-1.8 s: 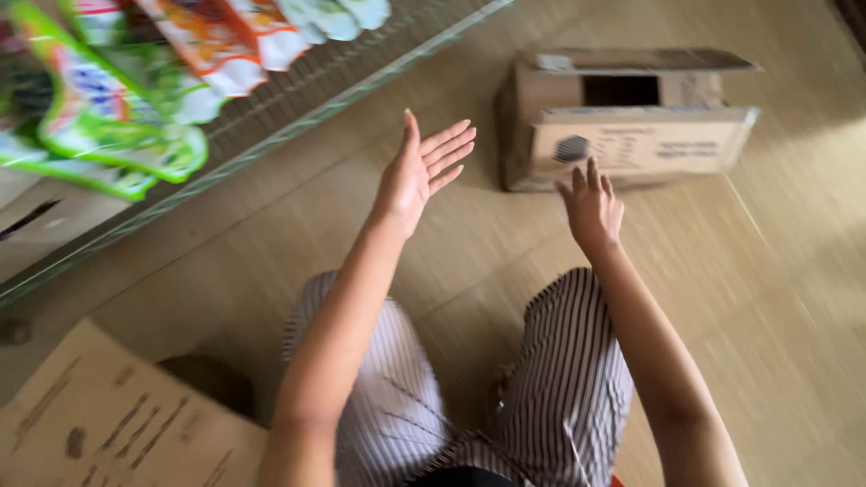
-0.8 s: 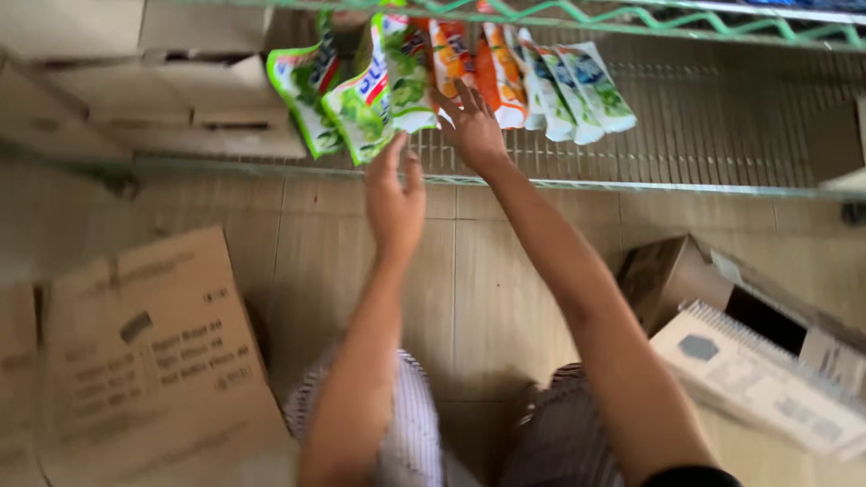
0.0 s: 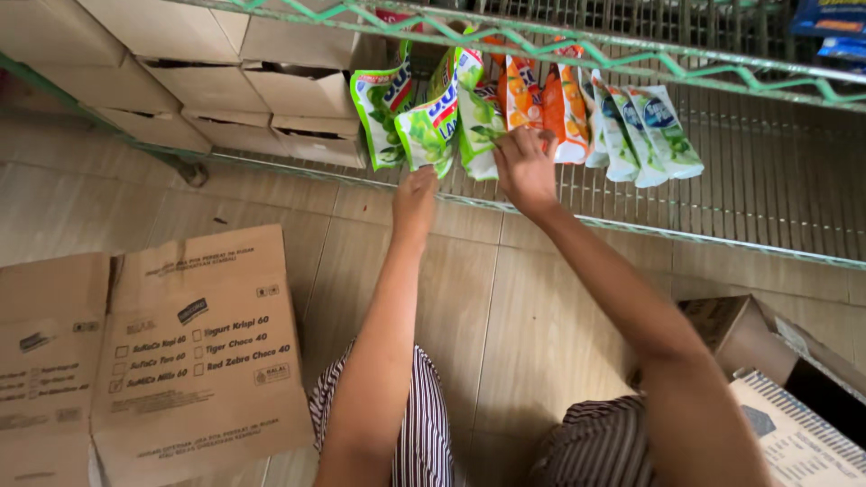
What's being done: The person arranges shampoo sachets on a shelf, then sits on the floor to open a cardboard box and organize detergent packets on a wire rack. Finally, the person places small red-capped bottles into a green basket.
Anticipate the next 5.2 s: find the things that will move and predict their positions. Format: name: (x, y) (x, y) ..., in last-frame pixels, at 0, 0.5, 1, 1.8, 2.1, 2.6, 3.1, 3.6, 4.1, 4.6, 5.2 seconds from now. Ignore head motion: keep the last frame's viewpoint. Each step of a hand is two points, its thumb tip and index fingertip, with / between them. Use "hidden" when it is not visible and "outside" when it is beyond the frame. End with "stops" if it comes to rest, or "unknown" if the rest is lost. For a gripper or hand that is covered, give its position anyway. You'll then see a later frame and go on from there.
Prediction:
green SOS detergent pouch: (480, 129) (466, 206) (494, 136) (496, 119) (496, 119) (503, 119) stops
orange SOS detergent pouch: (521, 92) (521, 92) (521, 92) (521, 92) (521, 92) (521, 92) (524, 93) (523, 179) (528, 169) (548, 116) (544, 123)
left hand: (431, 179)/(432, 173) (441, 156)/(436, 169) (461, 111)/(467, 116) (463, 110)/(470, 113) (462, 112)/(470, 115) (456, 101)/(456, 98) (522, 182)/(529, 148) (495, 144)/(514, 150) (538, 135)/(526, 159) (553, 123)/(547, 142) (542, 140)/(535, 151)
right hand: (497, 154)/(500, 145) (498, 266)/(488, 256) (490, 220)/(506, 193) (475, 178)/(522, 115) (472, 172)/(522, 118) (525, 159)/(529, 110) (559, 108)/(562, 105) (582, 214)/(578, 200) (566, 247)/(563, 234) (512, 197)/(583, 124) (514, 184)/(578, 118)

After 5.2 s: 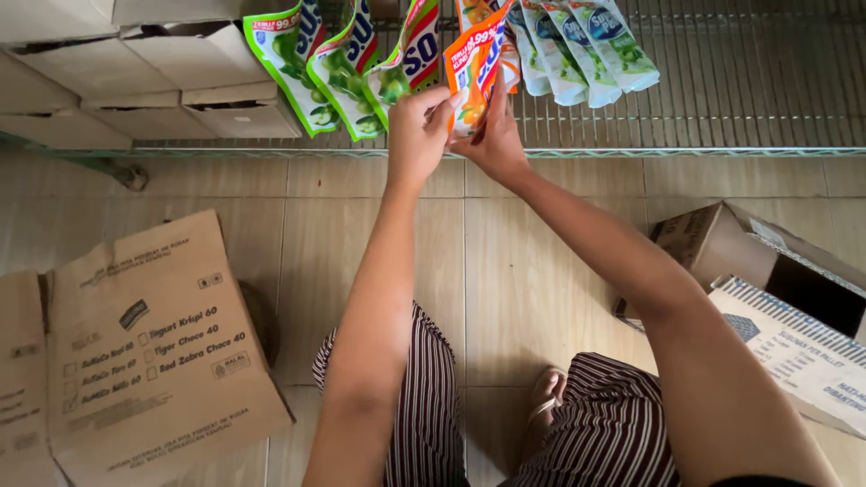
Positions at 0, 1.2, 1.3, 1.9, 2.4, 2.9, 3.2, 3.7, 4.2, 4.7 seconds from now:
orange SOS detergent pouch: (478, 74) (456, 83) (453, 83) (429, 87) (421, 58) stops
orange SOS detergent pouch: (480, 16) (480, 16) (477, 13) (553, 104) (557, 192) (641, 93) (589, 68) (519, 69) (549, 48) (512, 55)
left hand: (458, 95)/(456, 109) (482, 150)/(493, 107) (462, 140)/(465, 97) (466, 142)/(464, 136) (497, 166)/(491, 165) (546, 113)/(543, 118) (530, 90)/(526, 91) (478, 97)/(473, 102) (509, 98)/(494, 49) (514, 127)/(520, 82)
right hand: (449, 146)/(505, 64) (486, 78)/(489, 74) (502, 62)/(502, 63) (553, 144)/(551, 137) (572, 254)/(556, 232) (538, 201)/(584, 139) (497, 151)/(558, 83) (481, 150)/(525, 83) (529, 118)/(560, 62) (579, 113)/(556, 79)

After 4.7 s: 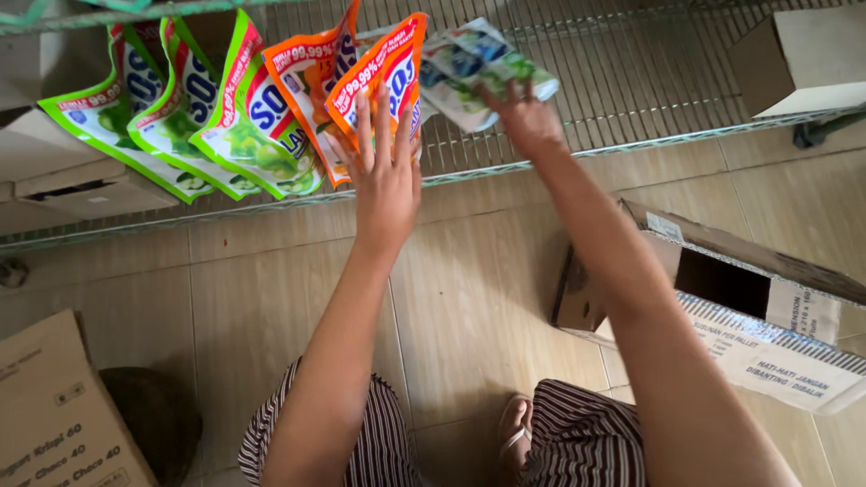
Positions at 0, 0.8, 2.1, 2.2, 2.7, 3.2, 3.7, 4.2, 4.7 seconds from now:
orange SOS detergent pouch: (311, 92) (311, 92) (311, 92) (311, 92) (311, 92) (311, 92) (311, 92) (311, 92) (337, 88)
orange SOS detergent pouch: (383, 84) (392, 86) (378, 95) (378, 95) (378, 95) (357, 119) (382, 116) (371, 127) (323, 222)
white and green Super Pell pouch: (453, 97) (430, 73) (475, 225) (482, 203) (414, 195) (409, 156) (402, 157) (376, 173) (391, 208)
white and green Super Pell pouch: (457, 74) (473, 202) stops
white and green Super Pell pouch: (476, 62) (570, 121) stops
white and green Super Pell pouch: (506, 60) (603, 108) stops
left hand: (417, 151)/(411, 106) (433, 150)/(430, 110) (465, 174)/(470, 178) (464, 181)/(469, 168) (358, 186)/(364, 164) (353, 198)/(323, 162) (369, 161)/(374, 153) (362, 161)/(357, 144) (233, 166)/(238, 152)
right hand: (509, 114)/(477, 84) (440, 119)/(434, 103) (509, 291)/(494, 253) (498, 274)/(508, 215) (482, 110)/(479, 113) (492, 73)/(484, 82) (480, 73)/(469, 76) (466, 88)/(485, 65) (343, 169)/(333, 137)

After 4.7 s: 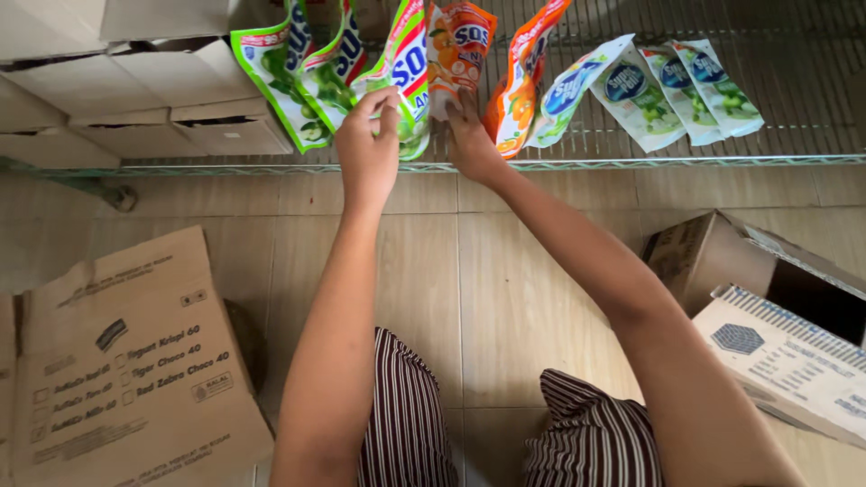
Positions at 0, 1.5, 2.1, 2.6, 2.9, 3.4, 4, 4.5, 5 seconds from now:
orange SOS detergent pouch: (459, 57) (457, 162) (464, 90) (466, 93) (447, 95) stops
orange SOS detergent pouch: (521, 78) (521, 78) (521, 78) (521, 78) (515, 105) (525, 86) (530, 85) (539, 89) (527, 70)
left hand: (395, 97)/(396, 88) (438, 135)/(437, 148) (446, 103)/(455, 119) (437, 101)/(443, 102) (427, 92)/(403, 82) (510, 98)/(498, 82) (510, 100)/(511, 90) (504, 95)/(492, 80) (530, 123)/(530, 67)
right hand: (451, 130)/(448, 100) (494, 259)/(485, 249) (455, 196)/(487, 145) (453, 204)/(460, 160) (491, 168)/(516, 164) (491, 173)/(500, 163) (497, 167)/(506, 156) (527, 154)/(561, 145) (516, 134)/(557, 76)

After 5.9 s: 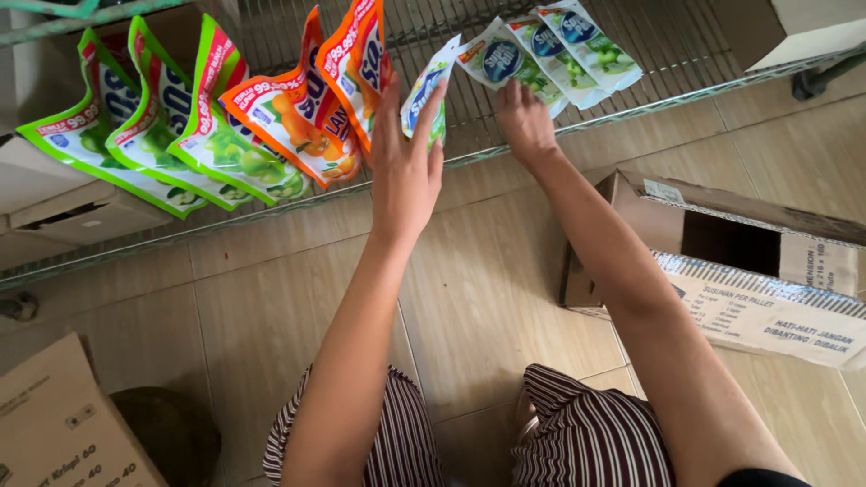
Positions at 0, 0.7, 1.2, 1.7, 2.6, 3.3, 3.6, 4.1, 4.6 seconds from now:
white and green Super Pell pouch: (429, 92) (457, 86) (450, 82) (447, 73) (450, 84) (446, 76) (442, 83) (453, 86) (419, 74)
white and green Super Pell pouch: (511, 68) (507, 84) (488, 79) (492, 54) (512, 71) (535, 31) (529, 43) (525, 64) (459, 66)
white and green Super Pell pouch: (558, 60) (558, 60) (558, 60) (542, 55) (513, 89) (497, 91) stops
white and green Super Pell pouch: (591, 45) (591, 45) (591, 45) (591, 45) (591, 45) (593, 40) (593, 36) (567, 56) (540, 65)
left hand: (436, 140)/(435, 84) (452, 146)/(441, 90) (457, 145)/(443, 82) (464, 145)/(471, 90) (470, 145)/(466, 92) (470, 143)/(478, 93) (475, 142)/(481, 91) (482, 138)/(485, 93) (512, 155)/(518, 106)
right hand: (513, 108)/(508, 93) (475, 139)/(476, 131) (481, 125)/(491, 116) (554, 89)/(554, 71) (523, 116)/(530, 113) (577, 97)/(587, 75) (542, 104)/(545, 90) (531, 115)/(539, 114) (550, 114)/(555, 119)

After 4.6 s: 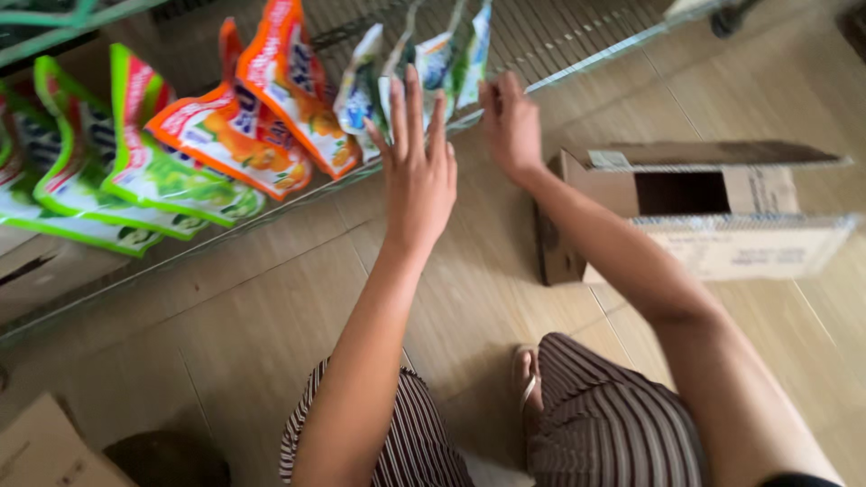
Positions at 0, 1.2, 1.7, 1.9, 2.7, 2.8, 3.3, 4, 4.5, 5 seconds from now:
open brown cardboard box: (683, 214) (747, 89) (616, 181) stops
left hand: (451, 143)/(442, 93) (657, 131)/(656, 98) (671, 205)/(696, 148) (704, 277)/(722, 203) unknown
right hand: (486, 89)/(493, 92) (686, 161)/(746, 115) (680, 207)/(725, 179) (691, 234)/(728, 199) unknown

